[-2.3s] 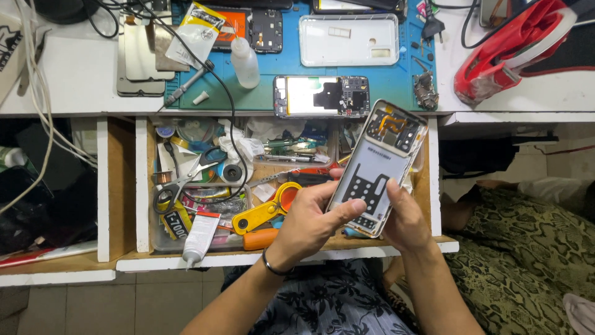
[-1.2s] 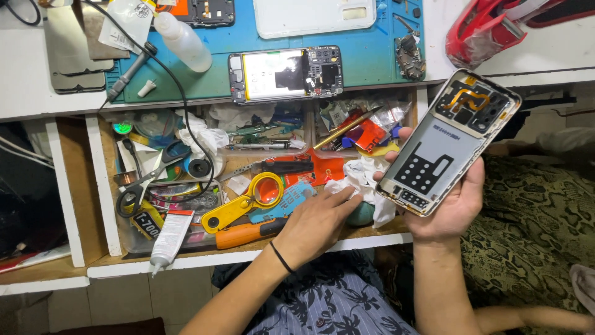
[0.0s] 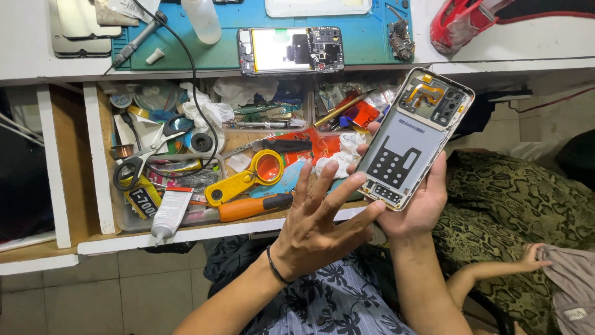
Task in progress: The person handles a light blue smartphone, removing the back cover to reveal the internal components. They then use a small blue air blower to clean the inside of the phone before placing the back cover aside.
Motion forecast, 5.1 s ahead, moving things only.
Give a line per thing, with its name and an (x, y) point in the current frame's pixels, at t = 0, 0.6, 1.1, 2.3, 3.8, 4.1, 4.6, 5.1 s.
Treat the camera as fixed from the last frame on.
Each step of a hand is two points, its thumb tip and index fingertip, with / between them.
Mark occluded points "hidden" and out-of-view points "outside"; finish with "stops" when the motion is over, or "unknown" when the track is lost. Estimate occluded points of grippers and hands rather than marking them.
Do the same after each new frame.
light blue phone back cover: (415, 138) (384, 125) (376, 105) (351, 78) (359, 27) (367, 31) (374, 30) (373, 31)
left hand: (372, 224)/(381, 207) (355, 205)/(361, 194) (354, 195)/(366, 173) (295, 122)/(304, 96) (327, 95)/(330, 75) (333, 95)/(339, 74) (337, 94)/(343, 73) (336, 95)/(344, 74)
right hand: (441, 153)/(391, 120) (416, 139)/(360, 110) (409, 115)/(351, 91) (383, 114)/(388, 81) (373, 106)/(383, 69) (371, 101)/(379, 75) (374, 99)/(376, 78) (379, 100)/(377, 78)

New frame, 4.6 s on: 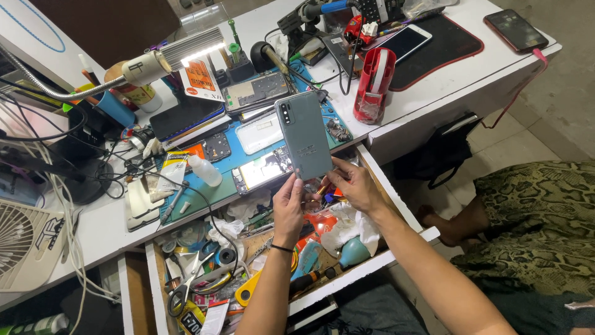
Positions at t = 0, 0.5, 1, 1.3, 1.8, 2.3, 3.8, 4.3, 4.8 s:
light blue phone back cover: (304, 136) (303, 137) (303, 137) (302, 138) (304, 139) (302, 139) (316, 135) (313, 140) (341, 140)
left hand: (300, 180)/(302, 166) (301, 181)/(303, 167) (301, 183)/(297, 169) (299, 183)/(295, 170) (298, 181)/(297, 167) (296, 181)/(293, 165) (303, 185)/(298, 167) (313, 188)/(309, 172) (328, 198)/(328, 182)
right hand: (325, 173)/(321, 160) (327, 172)/(322, 160) (326, 177)/(323, 167) (324, 176)/(321, 169) (325, 174)/(323, 176) (323, 174)/(324, 179) (332, 165)/(324, 179) (325, 165)/(323, 192) (331, 182)/(321, 158)

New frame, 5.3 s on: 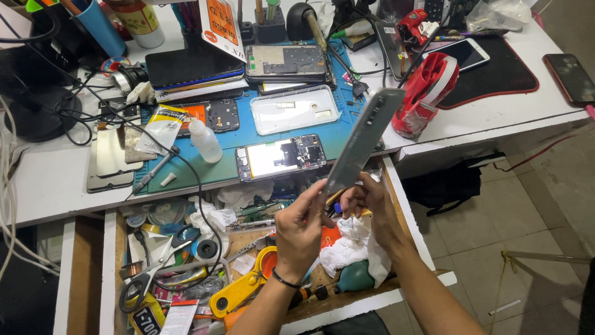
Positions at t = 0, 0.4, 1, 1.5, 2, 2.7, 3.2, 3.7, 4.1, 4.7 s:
light blue phone back cover: (363, 142) (347, 142) (326, 152) (324, 158) (315, 166) (314, 168) (350, 175) (347, 172) (361, 165) (359, 166)
left hand: (325, 200)/(326, 181) (312, 190)/(316, 175) (332, 197)/(301, 164) (340, 205)/(314, 167) (289, 190)/(339, 179) (282, 179)/(333, 183) (356, 217)/(312, 169) (317, 200)/(315, 172) (320, 205)/(314, 175) (314, 201)/(310, 178)
right hand: (377, 194)/(338, 183) (365, 184)/(355, 212) (345, 195)/(351, 221) (325, 220)/(333, 223) (372, 230)/(359, 187) (344, 226)/(323, 190) (354, 198)/(332, 201) (362, 186)/(338, 192) (380, 178)/(353, 166) (368, 185)/(346, 176)

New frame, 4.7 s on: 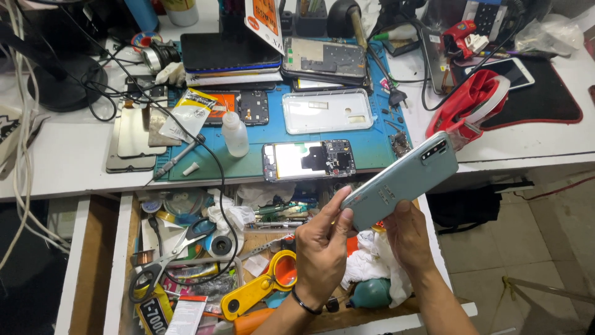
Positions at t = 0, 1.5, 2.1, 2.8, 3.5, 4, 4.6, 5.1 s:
light blue phone back cover: (399, 181) (346, 229) (349, 223) (344, 227) (342, 227) (342, 230) (346, 224) (401, 186)
left hand: (351, 214)/(348, 188) (325, 200)/(336, 186) (330, 203)/(328, 170) (320, 198)/(328, 177) (313, 191)/(327, 183) (314, 191)/(332, 198) (316, 191)/(330, 176) (361, 226)/(385, 205)
right hand: (404, 202)/(378, 187) (354, 243)/(346, 250) (359, 240)/(350, 249) (361, 240)/(353, 253) (360, 238)/(359, 256) (361, 240)/(356, 257) (366, 234)/(354, 249) (398, 216)/(396, 160)

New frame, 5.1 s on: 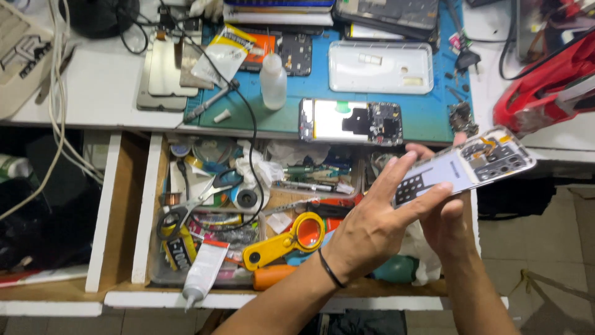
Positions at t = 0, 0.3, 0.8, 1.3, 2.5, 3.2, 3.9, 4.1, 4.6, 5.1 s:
light blue phone back cover: (462, 168) (464, 149) (460, 173) (454, 179) (412, 178) (384, 69) (407, 54) (448, 152) (506, 163) outside
teal rubber air blower: (396, 270) (396, 270) (396, 270) (396, 270) (396, 270) (396, 270) (396, 270) (396, 270) (396, 270) (418, 269)
white glue tube: (205, 270) (205, 270) (205, 270) (205, 270) (205, 270) (205, 270) (205, 270) (211, 271) (232, 274) (239, 281)
left hand: (404, 207)/(441, 189) (389, 212)/(379, 169) (308, 246)/(318, 226) (178, 295)/(186, 263) (416, 237)/(371, 153) (334, 89)/(372, 39) (355, 99)/(395, 20) (405, 206)/(411, 107) (213, 281)/(230, 247) (417, 287)/(410, 250)
right hand: (453, 203)/(456, 137) (486, 147)/(431, 100) (520, 158)/(415, 136) (513, 165)/(401, 145) (448, 175)/(374, 158) (442, 153)/(380, 148) (459, 155)/(401, 142) (492, 196)/(422, 119) (579, 163)/(481, 105) outside/(576, 201)

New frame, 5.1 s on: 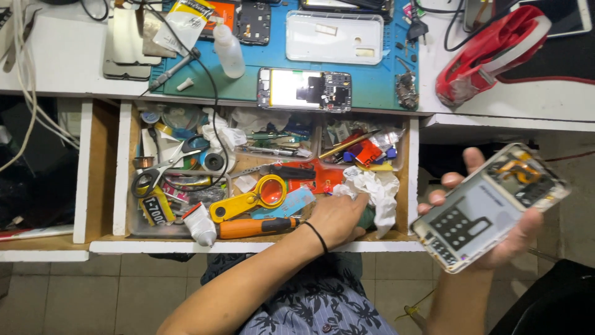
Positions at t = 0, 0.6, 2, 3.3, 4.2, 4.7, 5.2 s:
light blue phone back cover: (489, 207) (371, 209) (347, 226) (357, 216) (361, 217) (367, 215) (439, 138)
teal rubber air blower: (365, 218) (282, 193) (338, 156) (343, 168) (353, 151) (351, 136) (382, 211)
left hand: (362, 232)/(360, 202) (266, 189)/(287, 167) (370, 147)/(346, 154) (376, 160)/(354, 173) (384, 142)/(359, 153) (376, 121)/(354, 134) (385, 180)/(361, 124)
right hand: (532, 211)/(465, 153) (411, 177)/(332, 166) (373, 180)/(310, 232) (382, 172)/(308, 213) (387, 171)/(326, 229) (401, 170)/(321, 195) (500, 135)/(436, 82)

